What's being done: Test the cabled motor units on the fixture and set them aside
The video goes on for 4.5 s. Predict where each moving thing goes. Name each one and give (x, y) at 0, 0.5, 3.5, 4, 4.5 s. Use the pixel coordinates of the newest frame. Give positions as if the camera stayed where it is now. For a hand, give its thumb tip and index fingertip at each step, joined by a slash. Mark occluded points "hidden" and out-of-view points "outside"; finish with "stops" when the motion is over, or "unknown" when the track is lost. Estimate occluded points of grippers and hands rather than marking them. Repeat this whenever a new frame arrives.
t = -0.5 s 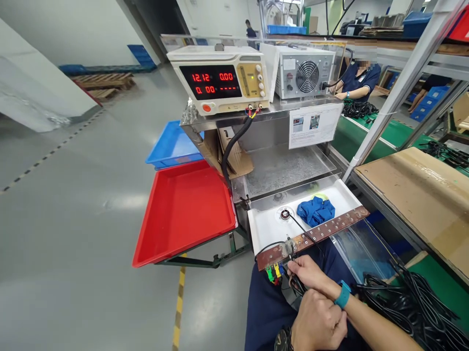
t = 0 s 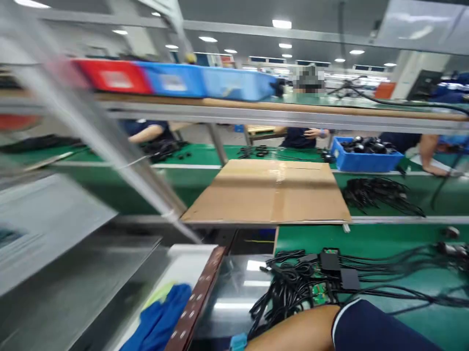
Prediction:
bunch of cabled motor units: (377, 193) (377, 183) hidden (357, 189) (359, 189)

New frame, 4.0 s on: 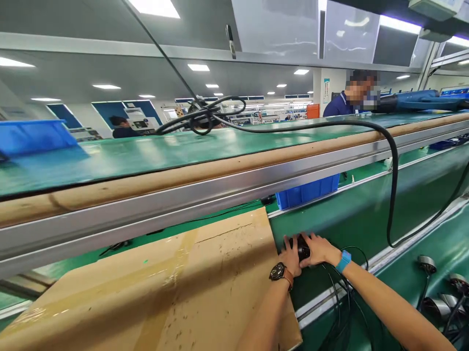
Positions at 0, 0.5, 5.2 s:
left hand: (298, 271)/(295, 236) (296, 256)/(298, 244) unknown
right hand: (302, 262)/(302, 233) (306, 260)/(308, 245) unknown

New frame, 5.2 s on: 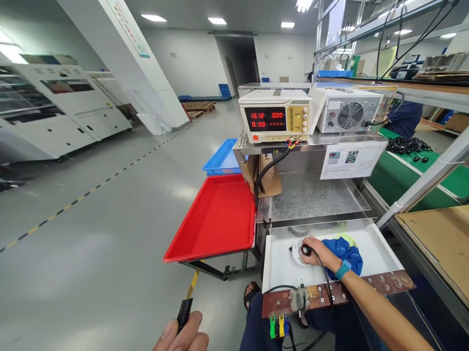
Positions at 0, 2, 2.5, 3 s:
cabled motor unit: (306, 251) (303, 248) (333, 314) outside
right hand: (305, 255)/(304, 250) (301, 250)/(307, 245) (343, 334)/(347, 310) outside

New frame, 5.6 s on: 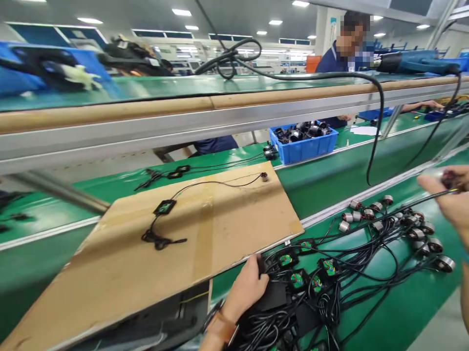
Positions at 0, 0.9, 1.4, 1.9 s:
cabled motor unit with black box: (451, 180) (266, 295) hidden hidden
left hand: (261, 274)/(261, 259) (273, 309)/(282, 288) unknown

